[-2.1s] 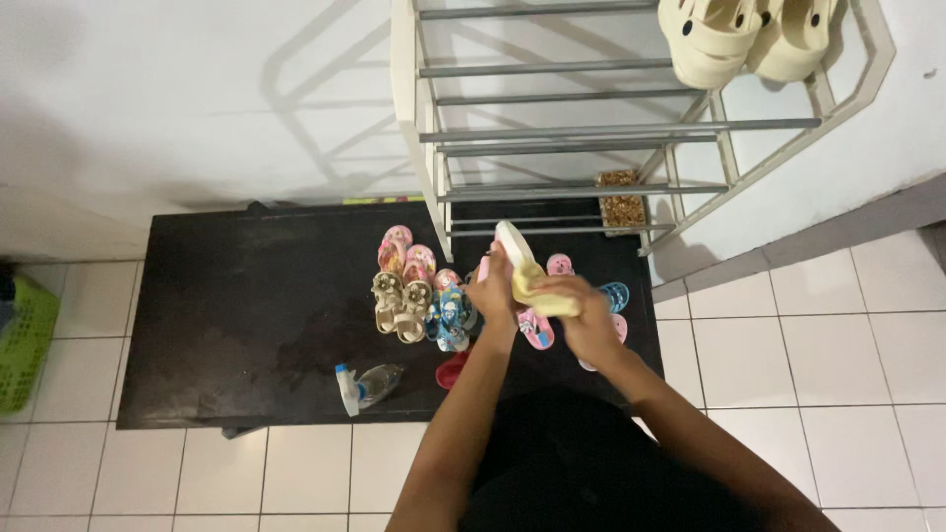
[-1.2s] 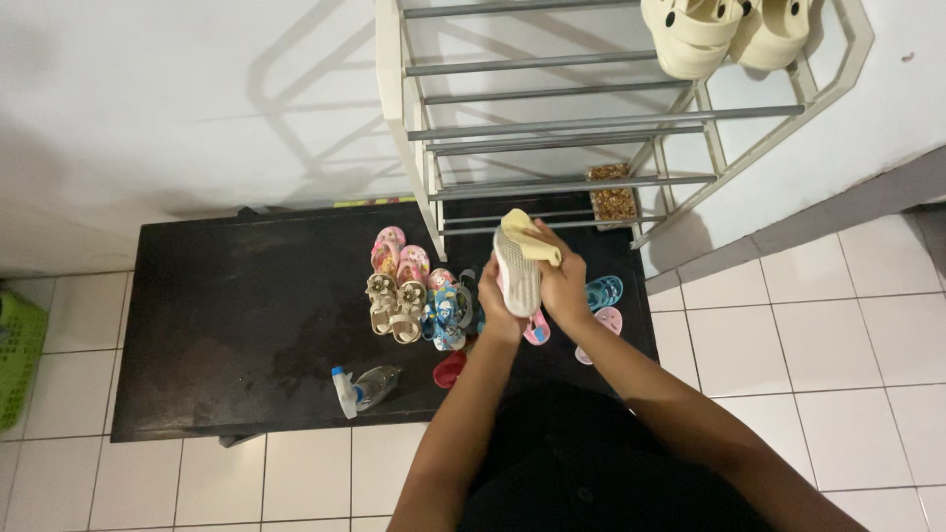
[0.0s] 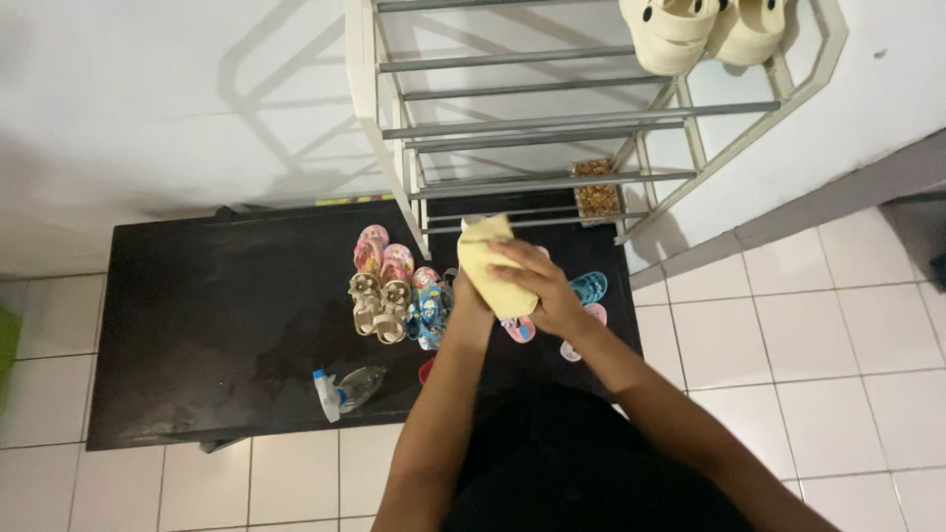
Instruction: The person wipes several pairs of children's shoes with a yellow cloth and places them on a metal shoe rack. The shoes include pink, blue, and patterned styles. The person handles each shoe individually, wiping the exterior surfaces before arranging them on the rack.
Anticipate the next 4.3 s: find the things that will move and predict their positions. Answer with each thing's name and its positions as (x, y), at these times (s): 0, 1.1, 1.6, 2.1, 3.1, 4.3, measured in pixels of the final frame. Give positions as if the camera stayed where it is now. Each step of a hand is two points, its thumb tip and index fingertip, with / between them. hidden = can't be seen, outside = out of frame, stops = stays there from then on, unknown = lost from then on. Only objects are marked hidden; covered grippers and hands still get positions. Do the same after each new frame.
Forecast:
yellow cloth: (494, 267) (508, 281) (559, 216) (537, 263) (551, 194) (506, 228)
pink toddler shoe with white sole: (476, 236) (485, 261) (522, 267) (485, 253) (512, 253) (495, 258)
left hand: (471, 242)/(493, 235) (481, 249)/(485, 263) (506, 240)/(515, 254) (458, 245)/(472, 237) (461, 219)/(515, 212) (450, 223)/(490, 218)
right hand: (502, 300)/(494, 272) (518, 302)/(502, 277) (560, 220)/(548, 202) (538, 270)/(534, 248) (565, 201)/(568, 178) (523, 254)/(508, 225)

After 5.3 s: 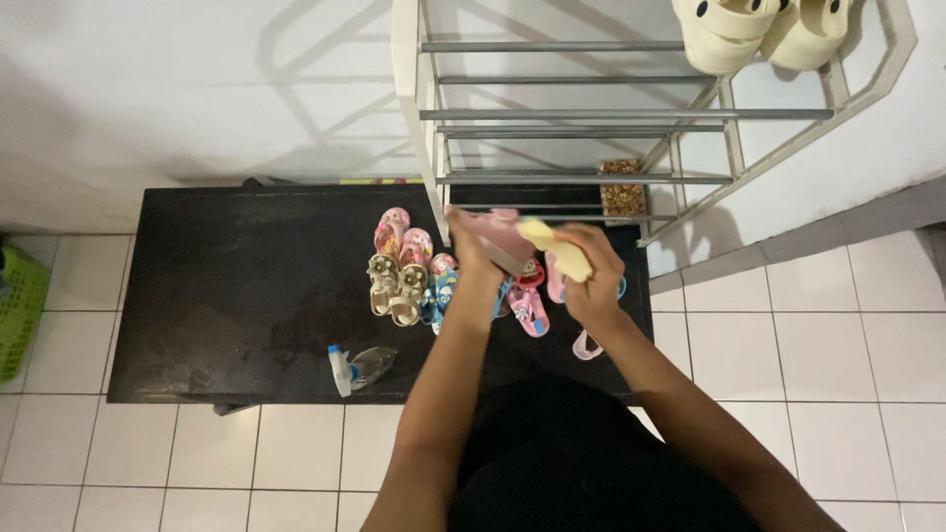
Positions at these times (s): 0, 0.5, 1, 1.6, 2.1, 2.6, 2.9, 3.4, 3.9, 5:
yellow cloth: (557, 248) (538, 260) (527, 241) (531, 240) (513, 238) (515, 238) (531, 275) (609, 226) (537, 58) (573, 151)
pink toddler shoe with white sole: (495, 239) (498, 238) (482, 233) (505, 241) (504, 268) (502, 270) (484, 253) (551, 186) (494, 24) (446, 18)
left hand: (449, 218)/(492, 206) (455, 223)/(508, 212) (440, 243)/(468, 232) (476, 215)/(511, 209) (481, 223)/(515, 225) (483, 226)/(516, 230) (462, 225)/(495, 228) (507, 189)/(508, 195) (499, 125)/(467, 69) (505, 165)/(503, 141)
right hand: (559, 252)/(552, 233) (539, 283)/(542, 261) (541, 265)/(533, 231) (544, 268)/(531, 236) (532, 264)/(518, 230) (536, 265)/(518, 227) (544, 285)/(526, 261) (562, 235)/(592, 186) (493, 62)/(529, 29) (579, 121)/(590, 110)

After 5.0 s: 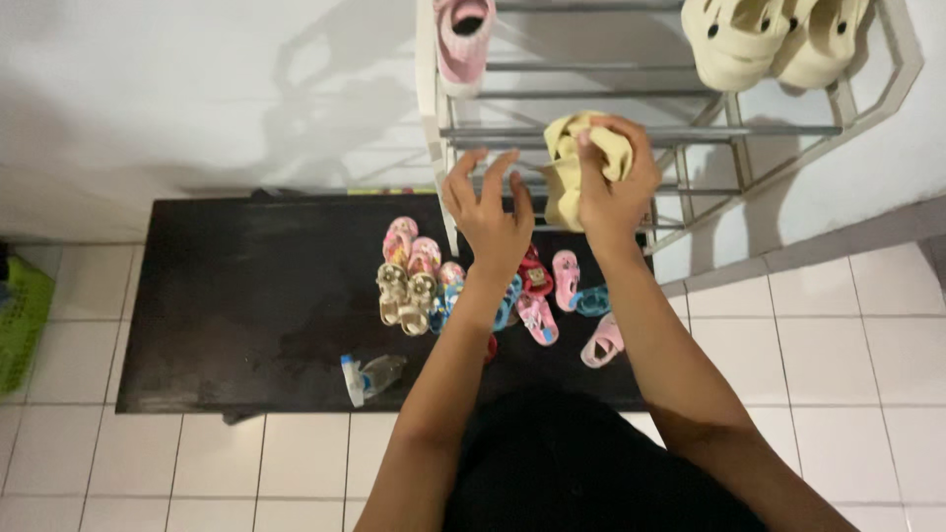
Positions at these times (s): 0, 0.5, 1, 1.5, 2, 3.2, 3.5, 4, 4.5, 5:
yellow cloth: (579, 166) (549, 298) (568, 387) (581, 368) (577, 313) (590, 225) (561, 221) (540, 235) (535, 253) (528, 262)
pink toddler shoe with white sole: (603, 341) (603, 341) (603, 341) (593, 315) (573, 263) (555, 264) (542, 273) (514, 236) (522, 257) (503, 246)
left hand: (512, 178)/(511, 156) (521, 311)/(522, 299) (567, 347)/(566, 342) (549, 336)/(547, 354) (547, 282)/(550, 262) (544, 248)/(546, 230) (544, 241)/(540, 263) (486, 208)/(517, 214) (494, 221)/(522, 220) (474, 233)/(508, 234)
right hand: (585, 137)/(596, 126) (551, 284)/(557, 271) (576, 345)/(622, 343) (584, 342)/(589, 339) (579, 296)/(577, 288) (589, 207)/(586, 205) (557, 218)/(566, 207) (542, 249)/(536, 217) (535, 269)/(528, 238) (547, 271)/(532, 245)

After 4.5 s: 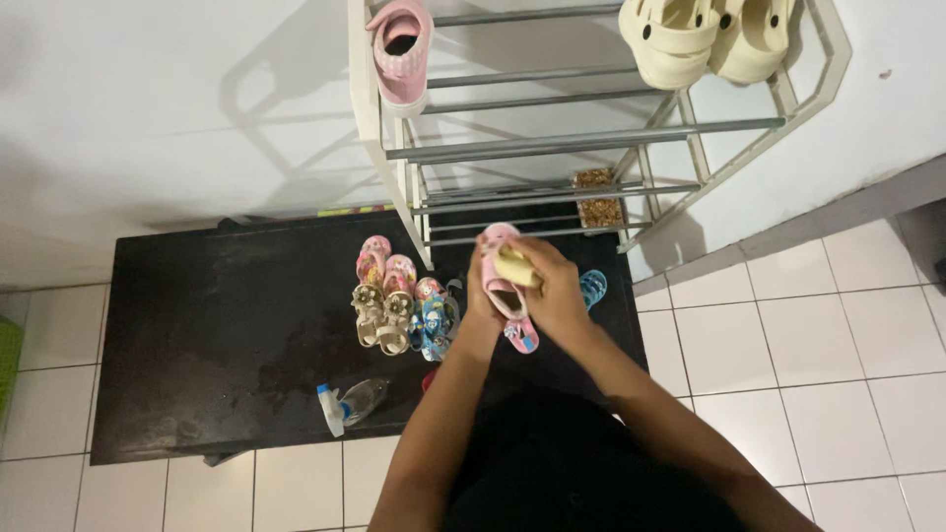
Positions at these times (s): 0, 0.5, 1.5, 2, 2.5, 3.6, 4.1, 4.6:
yellow cloth: (516, 266) (511, 275) (512, 284) (512, 263) (562, 222) (579, 209) (533, 221) (552, 220)
pink toddler shoe with white sole: (501, 272) (483, 260) (481, 246) (472, 259) (519, 242) (512, 243) (492, 243) (507, 250)
left hand: (475, 235)/(503, 232) (456, 249)/(491, 246) (436, 241)/(482, 230) (438, 249)/(473, 238) (485, 220)/(509, 222) (485, 237)/(513, 224) (502, 239)/(502, 231) (514, 250)/(519, 252)
right hand: (517, 281)/(507, 251) (530, 281)/(512, 257) (518, 299)/(495, 284) (521, 275)/(514, 250) (538, 233)/(557, 209) (588, 213)/(588, 191) (540, 246)/(533, 230) (551, 229)/(552, 211)

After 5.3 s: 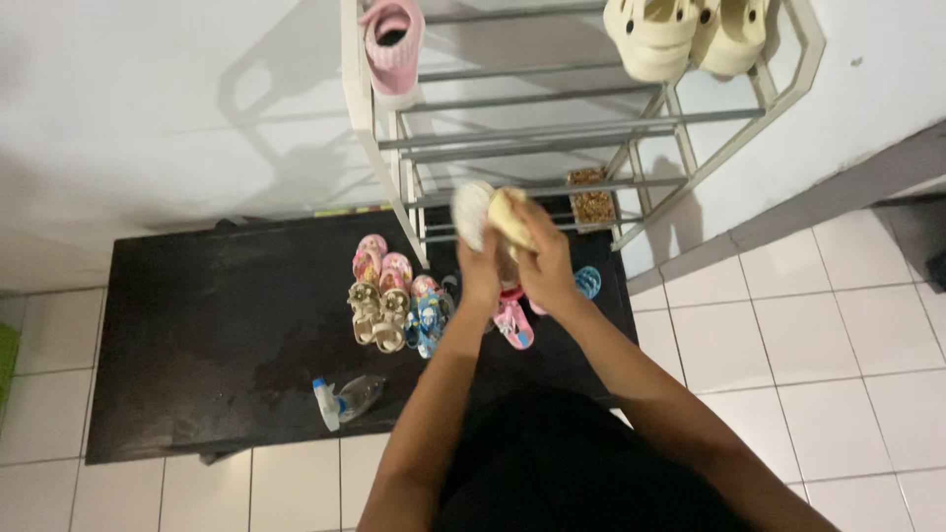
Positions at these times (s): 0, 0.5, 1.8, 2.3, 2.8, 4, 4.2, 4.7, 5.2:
yellow cloth: (508, 219) (492, 254) (511, 220) (531, 223) (514, 228) (502, 235) (537, 214) (507, 280) (499, 273)
pink toddler shoe with white sole: (476, 219) (474, 228) (508, 263) (522, 257) (512, 259) (506, 280) (511, 272) (481, 261) (505, 259)
left hand: (492, 221)/(487, 205) (457, 234)/(487, 225) (492, 240)/(492, 232) (505, 241)/(503, 233) (500, 247)/(497, 234) (486, 254)/(498, 255) (485, 256)/(499, 256) (444, 259)/(457, 260) (476, 257)/(484, 257)
right hand: (523, 239)/(513, 204) (512, 274)/(483, 251) (520, 237)/(502, 220) (540, 241)/(523, 214) (528, 244)/(513, 227) (520, 245)/(502, 229) (530, 216)/(515, 209) (525, 282)/(507, 264) (510, 302)/(493, 286)

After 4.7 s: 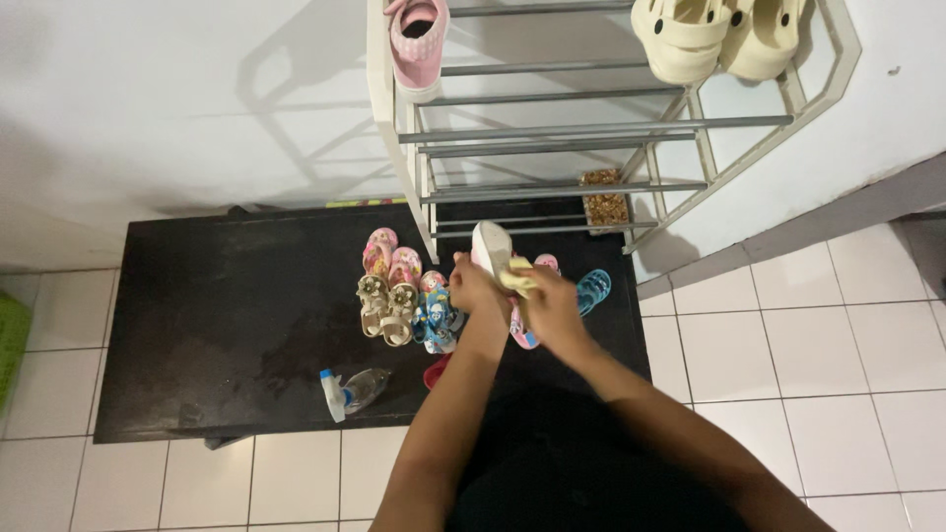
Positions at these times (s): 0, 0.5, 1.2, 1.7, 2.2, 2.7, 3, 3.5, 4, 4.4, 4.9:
yellow cloth: (519, 276) (512, 268) (516, 271) (548, 255) (500, 289) (516, 282) (547, 225) (549, 199) (545, 224) (518, 258) (513, 276)
pink toddler shoe with white sole: (492, 256) (514, 255) (491, 254) (494, 248) (500, 259) (502, 261) (508, 273) (522, 270) (499, 257) (481, 250) (474, 237)
left hand: (455, 253)/(468, 254) (485, 253)/(494, 252) (466, 252)/(473, 246) (456, 239)/(493, 230) (472, 257)/(479, 251) (478, 264)/(496, 252) (491, 253)/(516, 256) (496, 255)/(522, 257) (518, 272)/(511, 247) (463, 254)/(493, 240) (450, 240)/(449, 236)
right hand: (536, 279)/(519, 260) (522, 298)/(505, 281) (527, 278)/(514, 262) (558, 247)/(543, 241) (523, 304)/(495, 282) (520, 308)/(500, 290) (551, 235)/(539, 219) (548, 210)/(535, 186) (548, 228)/(536, 212) (531, 268)/(522, 253) (532, 279)/(520, 265)

